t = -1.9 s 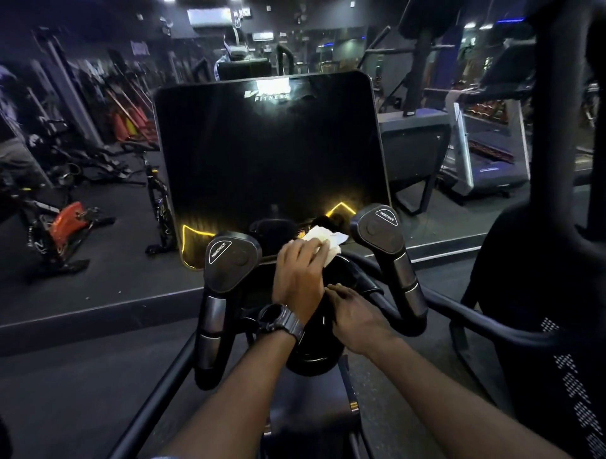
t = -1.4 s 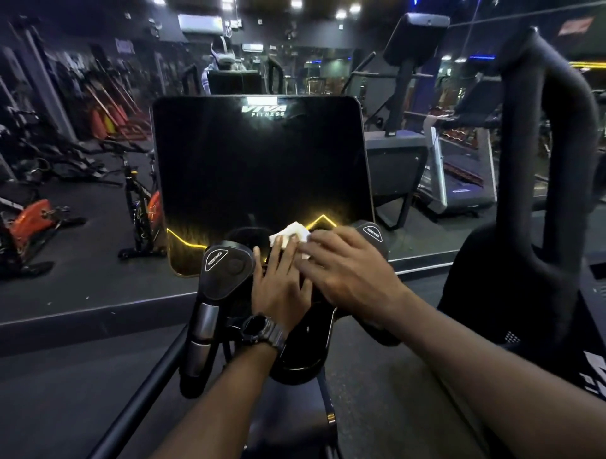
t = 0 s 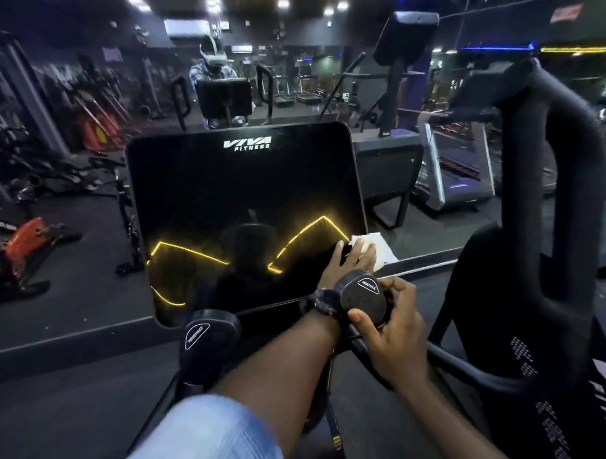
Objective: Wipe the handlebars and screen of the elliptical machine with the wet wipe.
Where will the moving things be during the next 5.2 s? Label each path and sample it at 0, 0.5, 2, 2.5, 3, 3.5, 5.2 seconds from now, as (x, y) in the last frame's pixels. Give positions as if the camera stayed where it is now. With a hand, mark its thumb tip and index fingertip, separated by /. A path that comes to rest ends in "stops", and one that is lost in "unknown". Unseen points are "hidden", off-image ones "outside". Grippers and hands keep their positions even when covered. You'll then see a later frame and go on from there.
white wet wipe: (374, 250) (336, 273) hidden hidden (320, 272) (339, 272) (227, 305)
left hand: (369, 280)/(369, 255) (313, 280)/(332, 275) unknown
right hand: (355, 307)/(382, 281) (352, 305)/(377, 280) (280, 280)/(302, 296) (291, 277)/(308, 286) (264, 353)/(279, 352) (247, 384)/(256, 346) (247, 382)/(254, 343)

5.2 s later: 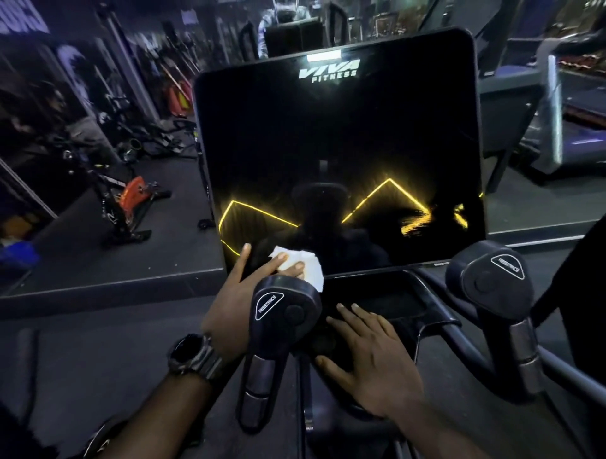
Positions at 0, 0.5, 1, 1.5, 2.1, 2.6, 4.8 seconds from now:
white wet wipe: (298, 267) (258, 267) (244, 257) (232, 219) (260, 223) (273, 239) hidden
left hand: (293, 300)/(300, 259) (272, 302)/(274, 266) (270, 291)/(255, 249) (271, 258)/(243, 216) (293, 267)/(271, 221) (297, 280)/(283, 237) unknown

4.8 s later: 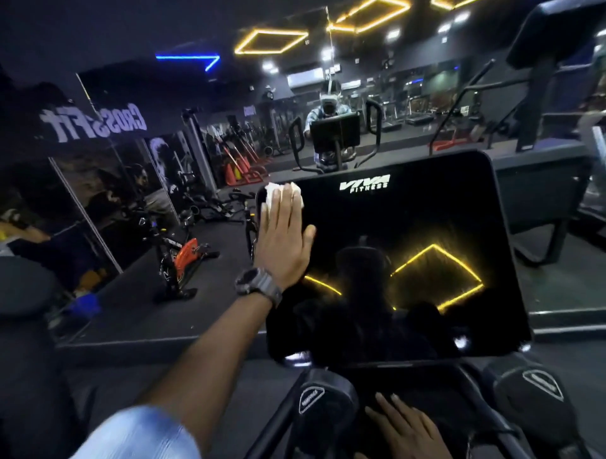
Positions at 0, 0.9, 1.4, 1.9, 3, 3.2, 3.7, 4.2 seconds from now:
white wet wipe: hidden (333, 261) (338, 184) (341, 197) (417, 266) (399, 231) (410, 246) (446, 277)

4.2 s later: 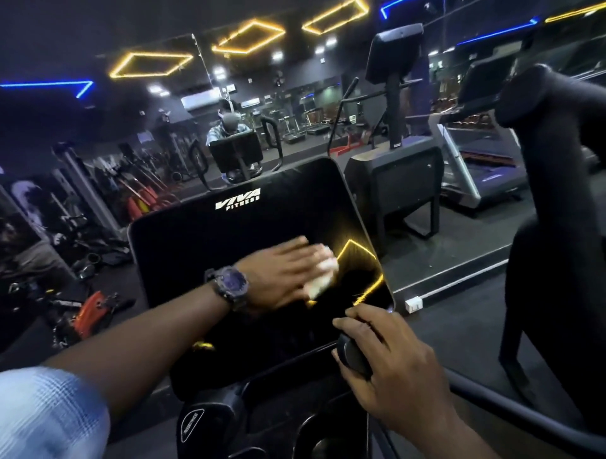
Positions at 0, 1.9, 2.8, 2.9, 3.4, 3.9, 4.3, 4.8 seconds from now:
white wet wipe: (321, 271) (382, 272) (216, 195) (233, 189) (160, 212) (154, 224) (149, 234) (142, 246)
left hand: (309, 288)/(327, 260) (377, 273)/(383, 255) (210, 194)/(205, 203) (228, 192)/(225, 196) (149, 213)/(152, 215) unknown
right hand: (339, 360)/(338, 322) (342, 338)/(337, 320) (341, 343)/(334, 326) (343, 344)/(336, 325) (323, 342)/(338, 329) unknown

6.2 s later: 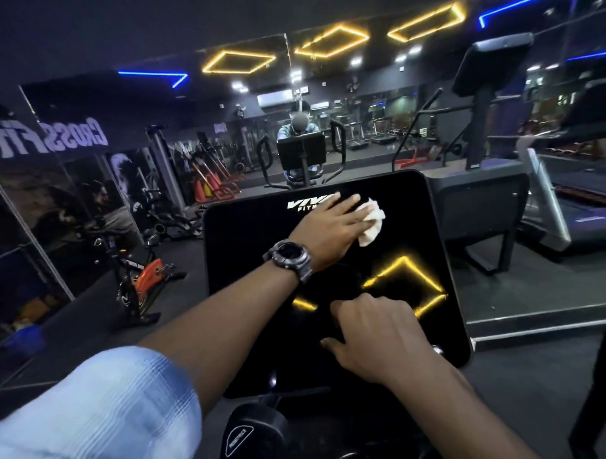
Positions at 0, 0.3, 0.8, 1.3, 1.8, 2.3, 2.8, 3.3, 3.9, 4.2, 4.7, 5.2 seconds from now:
white wet wipe: (369, 222) (395, 215) (261, 275) (226, 272) outside outside outside outside outside outside outside outside
left hand: (348, 232)/(368, 220) (371, 223)/(391, 215) (250, 290)/(260, 280) (219, 277)/(208, 275) outside outside outside outside outside outside outside outside
right hand: (316, 332)/(335, 311) (321, 334)/(339, 312) (311, 340)/(329, 322) (320, 349)/(343, 326) (129, 360)/(152, 370) outside outside outside outside outside outside outside

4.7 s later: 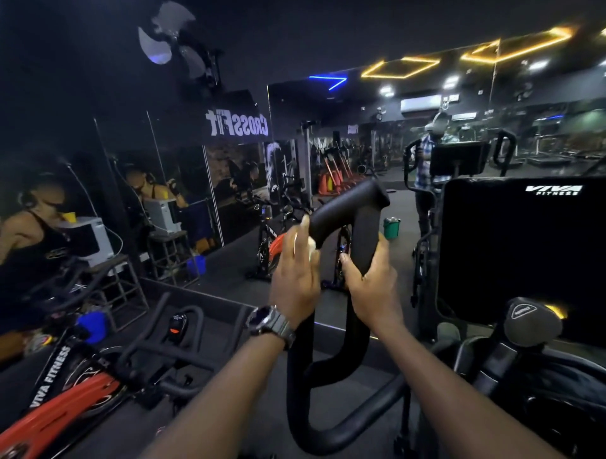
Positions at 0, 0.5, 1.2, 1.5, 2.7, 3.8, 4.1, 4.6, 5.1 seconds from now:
white wet wipe: (311, 245) (325, 232) (300, 254) (291, 353) (305, 377) (316, 363) (315, 372) (316, 368) (331, 356)
left hand: (316, 250)/(306, 217) (330, 235)/(313, 204) (308, 251)/(295, 234) (300, 350)/(295, 333) (307, 391)/(293, 348) (313, 395)/(323, 355) (313, 389)/(317, 368) (321, 385)/(322, 370) (327, 388)/(332, 349)
right hand: (344, 254)/(369, 231) (345, 254)/(371, 233) (348, 260)/(384, 228) (347, 261)/(384, 230) (346, 261)/(384, 231) (346, 262)/(382, 229) (347, 261)/(385, 229) (345, 283)/(383, 249) (351, 301)/(381, 262)

